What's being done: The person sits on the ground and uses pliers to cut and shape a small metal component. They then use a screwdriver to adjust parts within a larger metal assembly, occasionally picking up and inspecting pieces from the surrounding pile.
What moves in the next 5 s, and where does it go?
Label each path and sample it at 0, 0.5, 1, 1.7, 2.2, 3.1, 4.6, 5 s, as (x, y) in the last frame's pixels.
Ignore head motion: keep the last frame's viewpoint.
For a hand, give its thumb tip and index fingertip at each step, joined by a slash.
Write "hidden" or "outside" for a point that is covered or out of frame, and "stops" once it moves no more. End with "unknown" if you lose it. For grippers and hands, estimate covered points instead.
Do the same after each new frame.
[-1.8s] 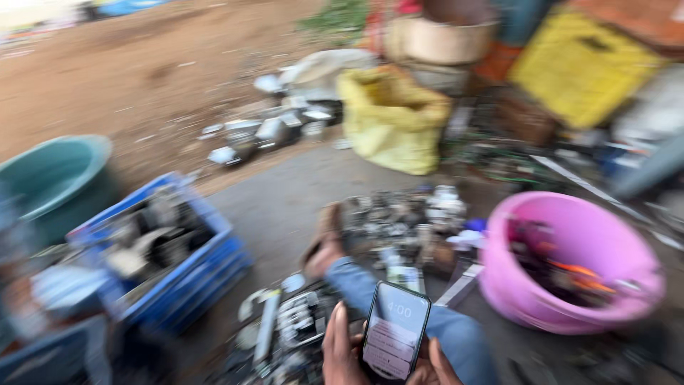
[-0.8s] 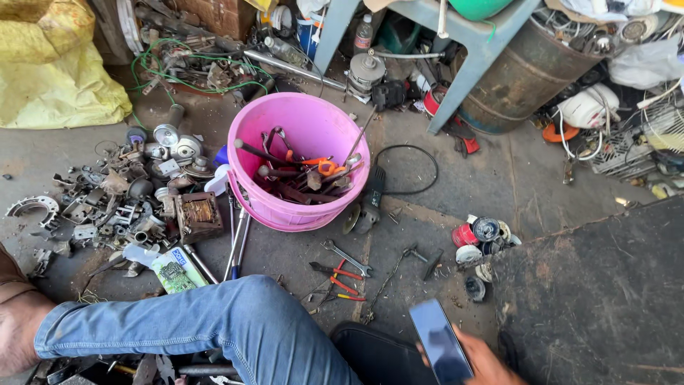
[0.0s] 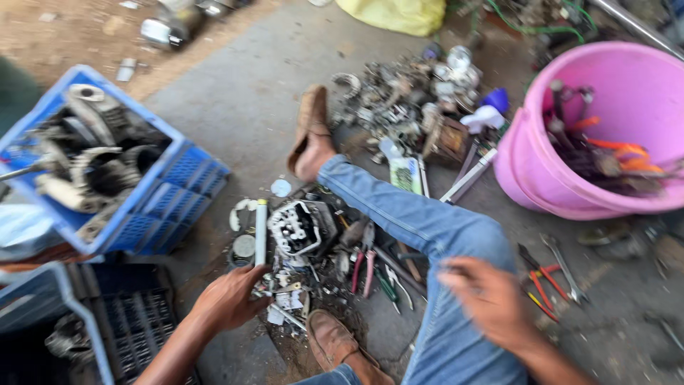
pliers with red and pink handles: (366, 257) (365, 249) (363, 245) (384, 228) (386, 229) (356, 240) (361, 268) (363, 291)
small round finned metal cover: (342, 263) (342, 263) (342, 263) (332, 240) (322, 218) (291, 245) (295, 249) (297, 258)
left hand: (266, 303)/(267, 269) (306, 222)/(247, 199) (264, 258)/(258, 263) (350, 267)/(341, 256) (284, 245)/(292, 230) (232, 254)/(252, 247) (234, 266)/(258, 244) (232, 271)/(259, 245)
right hand: (404, 271)/(397, 259) (360, 266)/(373, 274) (360, 251)/(370, 252) (393, 244)/(377, 225) (381, 250)/(378, 226) (350, 267)/(345, 242) (365, 278)/(354, 268) (354, 284)/(340, 299)

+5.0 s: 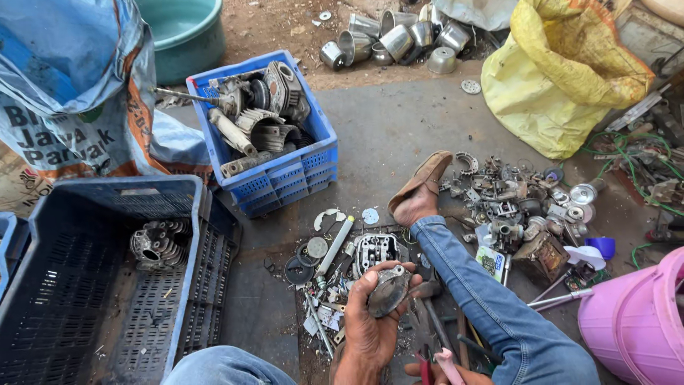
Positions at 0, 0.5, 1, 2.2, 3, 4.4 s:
pliers with red and pink handles: (434, 359) (437, 362) (441, 365) (435, 349) outside (453, 380)
small round finned metal cover: (388, 292) (400, 292) (404, 306) (397, 304) (418, 332) (411, 304)
left hand: (370, 274)/(394, 264) (395, 291)/(414, 277) (413, 310)/(423, 289) (404, 302)/(403, 296) (408, 335)/(428, 306) (387, 286)/(424, 281)

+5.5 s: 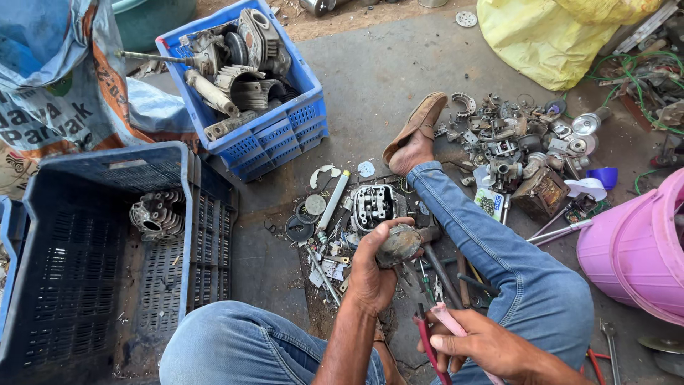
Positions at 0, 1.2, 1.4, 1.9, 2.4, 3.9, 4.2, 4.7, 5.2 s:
pliers with red and pink handles: (427, 311) (433, 316) (431, 312) (423, 312) (423, 310) (438, 296) (433, 281) (432, 297) (426, 294)
small round finned metal cover: (399, 246) (410, 259) (409, 256) (395, 261) (394, 253) (389, 262) (388, 259) (397, 251) (389, 249)
left hand: (381, 226)/(410, 221) (423, 261)/(430, 246) (423, 256)/(426, 245) (398, 243)/(414, 231) (392, 237)/(406, 242) (381, 242)/(408, 235) (380, 233)/(402, 237) (399, 253)/(414, 230) (388, 236)/(398, 231)
right hand: (438, 342)/(424, 337) (430, 342)/(429, 348) (425, 335)/(432, 340) (426, 341)/(434, 339) (425, 327)/(430, 317) (436, 320)/(441, 323) (443, 292)/(441, 288) (436, 324)/(441, 322) (432, 303)/(438, 296)

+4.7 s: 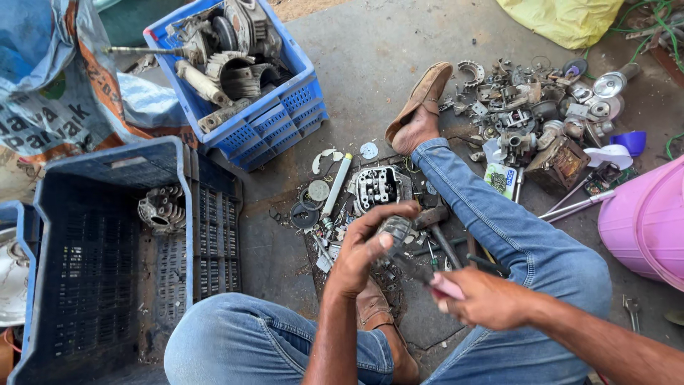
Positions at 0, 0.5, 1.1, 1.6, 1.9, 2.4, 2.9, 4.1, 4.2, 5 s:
pliers with red and pink handles: (433, 280) (427, 277) (445, 272) (440, 242) (453, 229) (451, 241) (435, 298) (457, 249) (456, 257) (466, 255)
small round finned metal cover: (392, 235) (387, 233) (391, 225) (382, 227) (390, 214) (401, 206) (388, 256) (425, 204) (423, 209) hidden
left hand: (389, 239)/(408, 213) (383, 220)/(395, 214) (377, 224)/(400, 201) (369, 213)/(382, 219) (341, 201)/(358, 232) (391, 229)/(380, 233) (377, 258)/(411, 225) (375, 215)/(388, 202) (360, 205)/(373, 195) (362, 212)/(383, 219)
right hand: (437, 307)/(444, 305) (433, 286)/(440, 278) (446, 297)/(453, 299) (449, 244)/(461, 236) (456, 235)/(461, 225) (457, 253)/(453, 242) (440, 303)/(444, 308) (454, 271)/(458, 256) (432, 251)/(434, 237) (467, 286)/(447, 271)

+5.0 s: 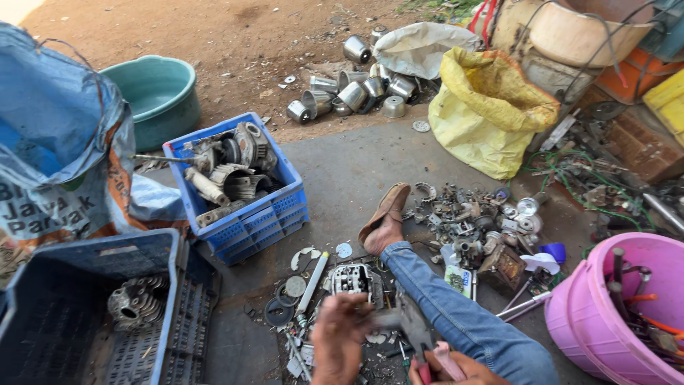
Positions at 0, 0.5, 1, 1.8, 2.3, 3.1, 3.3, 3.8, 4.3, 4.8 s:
pliers with red and pink handles: (430, 351) (472, 350) (462, 359) (435, 359) (425, 367) (429, 373) (429, 375) (423, 375) (416, 378) (418, 380)
left hand: (337, 306)/(355, 313) (400, 341)/(387, 330) outside/(381, 367) (367, 304)/(391, 305) (353, 297)/(389, 295) (364, 301)/(390, 293) (369, 304)/(395, 293) (381, 315)/(396, 301) (375, 318)/(392, 301) (371, 313)/(388, 308)
right hand: (433, 382)/(414, 368) (470, 377)/(462, 375) (461, 384)/(448, 382) (435, 382)/(422, 369) outside/(408, 374) outside outside outside outside/(398, 384) outside

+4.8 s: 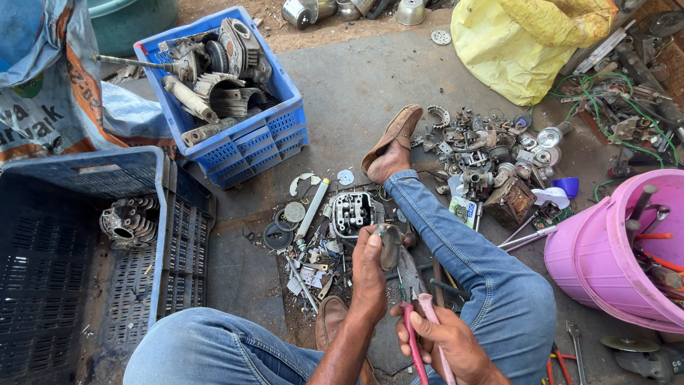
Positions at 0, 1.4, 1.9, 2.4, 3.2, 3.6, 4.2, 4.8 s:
pliers with red and pink handles: (416, 301) (416, 318) (405, 311) (410, 312) (421, 320) (420, 303) (415, 320) (445, 296)
small round finned metal cover: (389, 247) (376, 256) (352, 248) (371, 252) (380, 265) (388, 260) (390, 270) (392, 245)
left hand: (373, 236)/(391, 232) (347, 235)/(382, 240) (321, 230)/(355, 228) (363, 244)/(384, 233) (391, 269)/(391, 254) (406, 252)/(380, 252) (383, 260)/(412, 249) (377, 262)/(384, 223)
right hand: (414, 314)/(394, 313) (423, 334)/(401, 340) (406, 339)/(383, 320) (414, 339)/(388, 321) (425, 336)/(406, 341) (421, 314)/(422, 308) (415, 345)/(410, 346) (440, 318)/(433, 318)

